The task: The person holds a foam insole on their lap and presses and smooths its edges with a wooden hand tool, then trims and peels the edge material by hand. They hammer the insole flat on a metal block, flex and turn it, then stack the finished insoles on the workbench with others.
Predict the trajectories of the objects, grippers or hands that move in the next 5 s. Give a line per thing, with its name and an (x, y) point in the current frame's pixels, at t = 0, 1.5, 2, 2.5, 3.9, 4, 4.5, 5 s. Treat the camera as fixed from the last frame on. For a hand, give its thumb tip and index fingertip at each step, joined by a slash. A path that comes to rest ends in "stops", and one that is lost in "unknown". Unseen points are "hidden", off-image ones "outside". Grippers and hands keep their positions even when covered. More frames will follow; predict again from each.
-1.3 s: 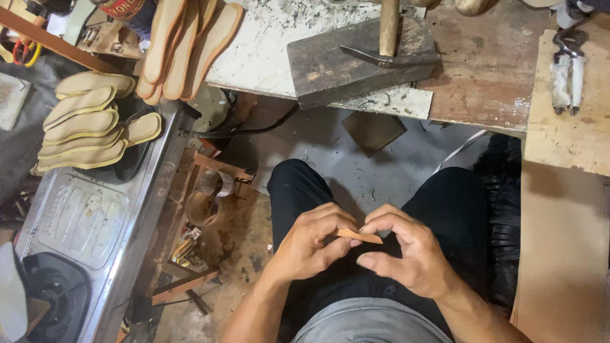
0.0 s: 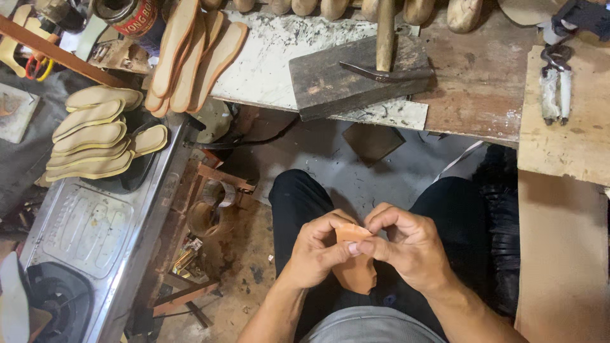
orange and cream foam insole: (355, 259) (356, 270) (350, 273) (343, 263) (327, 211) (327, 211) (322, 203) (313, 207)
left hand: (359, 248)/(359, 237) (335, 221)/(336, 208) (335, 217)/(339, 206) (330, 198)/(335, 190) (307, 194)/(320, 197) (305, 192)/(320, 194) (313, 211)/(315, 197) (344, 230)/(347, 212)
right hand: (365, 243)/(368, 235) (357, 226)/(355, 225) (364, 215)/(360, 218) (363, 233)/(352, 239) (361, 234)/(357, 231) (366, 231)/(360, 231) (372, 226)/(369, 220) (380, 223)/(374, 223)

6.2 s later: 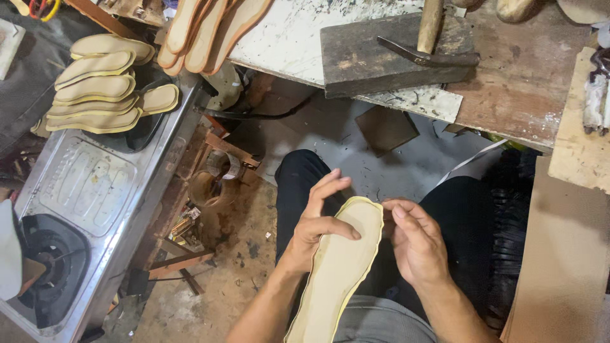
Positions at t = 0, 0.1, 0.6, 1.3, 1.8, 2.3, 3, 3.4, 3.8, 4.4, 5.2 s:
orange and cream foam insole: (334, 273) (333, 273) (319, 268) (335, 187) (337, 188) (335, 187) (359, 249) (352, 225) (355, 235) (367, 251) (370, 280)
left hand: (355, 252)/(353, 237) (356, 250)/(354, 233) (358, 244)/(350, 223) (351, 220)/(367, 218) (348, 218)/(366, 219) (348, 220)/(363, 215) (351, 212)/(380, 187) (355, 209)/(354, 196) (357, 224)/(358, 213) (364, 254)/(370, 239) (364, 287)/(377, 279)
right hand: (400, 212)/(388, 207) (398, 214)/(386, 209) (394, 218)/(384, 208) (387, 229)/(387, 214) (382, 229)/(385, 216) (387, 228)/(384, 211) (369, 224)/(367, 207) (386, 214)/(386, 203) (397, 220)/(384, 222) (399, 240)/(390, 240) (396, 274)/(392, 279)

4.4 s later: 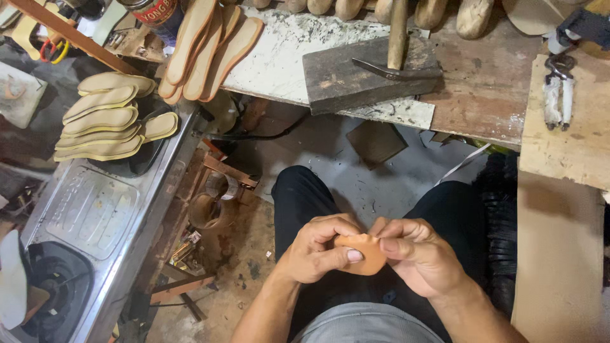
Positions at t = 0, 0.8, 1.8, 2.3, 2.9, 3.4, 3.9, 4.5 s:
orange and cream foam insole: (361, 255) (365, 283) (334, 262) (360, 222) (340, 192) (320, 180) (328, 97) (327, 100)
wooden-handled hammer: (396, 43) (396, 43) (396, 43) (396, 43) (396, 43) (396, 43) (428, 54) outside
left hand: (358, 258)/(363, 243) (359, 289)/(371, 279) (358, 275)/(369, 267) (358, 230)/(361, 220) (361, 236)/(380, 224) (302, 188)/(305, 181) (318, 103)/(315, 85) (323, 102)/(322, 86)
right hand: (391, 243)/(383, 244) (390, 275)/(388, 281) (388, 265)/(390, 261) (386, 225)/(376, 220) (377, 187)/(358, 176) (361, 172)/(351, 157) (420, 88)/(443, 75) (371, 44)/(381, 24)

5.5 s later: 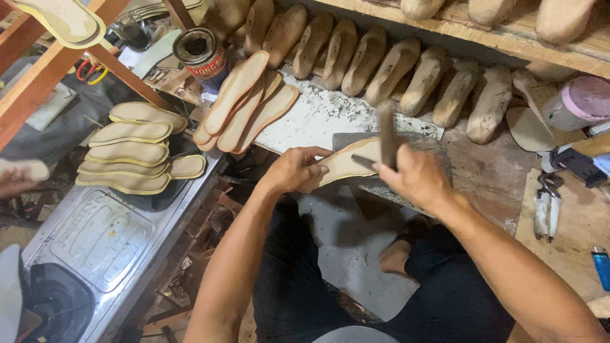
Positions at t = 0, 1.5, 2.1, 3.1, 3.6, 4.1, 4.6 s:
orange and cream foam insole: (338, 166) (383, 159) (384, 177) (383, 201) (371, 211) (350, 218) (335, 214)
wooden-handled hammer: (388, 145) (352, 138) (364, 132) (355, 124) (350, 122) stops
left hand: (327, 169)/(332, 158) (339, 166)/(327, 161) (344, 166)/(330, 158) stops
right hand: (377, 164)/(393, 149) (353, 161)/(370, 143) (362, 163)/(379, 149) (359, 159)/(374, 141) (358, 158)/(370, 136) stops

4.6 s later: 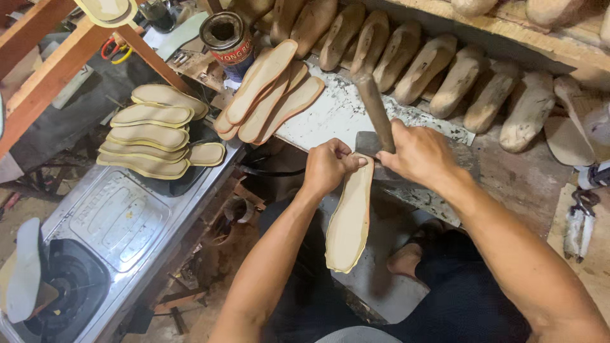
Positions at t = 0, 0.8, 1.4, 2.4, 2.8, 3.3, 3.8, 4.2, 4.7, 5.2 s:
orange and cream foam insole: (350, 213) (321, 187) (318, 170) (334, 166) (334, 168) (341, 179) (340, 183) (356, 170) (360, 171) (365, 170)
wooden-handled hammer: (378, 120) (377, 113) (376, 113) (385, 130) (391, 129) (405, 125) (409, 138) (419, 104) (402, 122) (387, 117)
left hand: (363, 162)/(346, 157) (362, 162)/(353, 161) (365, 166)/(353, 157) (366, 165)/(354, 156) (368, 164)/(354, 154) (370, 162)/(353, 155) (361, 170)/(344, 155) (354, 167)/(360, 151) (361, 166)/(365, 155) (360, 165)/(352, 158)
right hand: (381, 159)/(393, 134) (374, 149)/(392, 131) (373, 150)/(388, 132) (385, 156)/(401, 133) (389, 162)/(406, 142) (392, 146)/(417, 137) (394, 165)/(419, 154) (403, 140)/(423, 127) (400, 147)/(408, 123) (385, 149)/(398, 134)

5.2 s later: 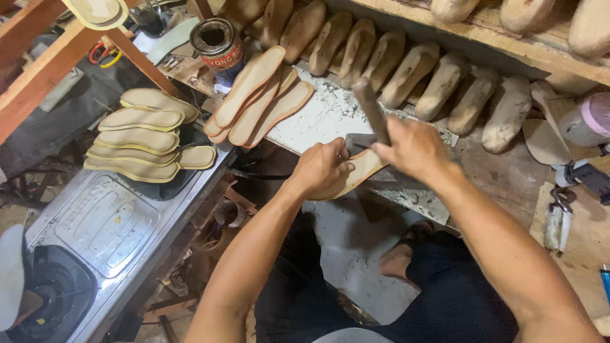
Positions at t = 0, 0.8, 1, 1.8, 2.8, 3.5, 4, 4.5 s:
orange and cream foam insole: (355, 171) (368, 170) (372, 168) (377, 171) (388, 186) (386, 199) (381, 204) (374, 208)
wooden-handled hammer: (376, 120) (377, 135) (385, 121) (381, 137) (375, 132) (381, 120) (377, 116) (376, 114)
right hand: (373, 151)/(386, 137) (375, 160)/(389, 140) (379, 153)/(395, 138) (377, 164)/(386, 140) (369, 164)/(383, 147) (375, 155)/(392, 138) (370, 156)/(381, 140) (364, 153)/(380, 138)

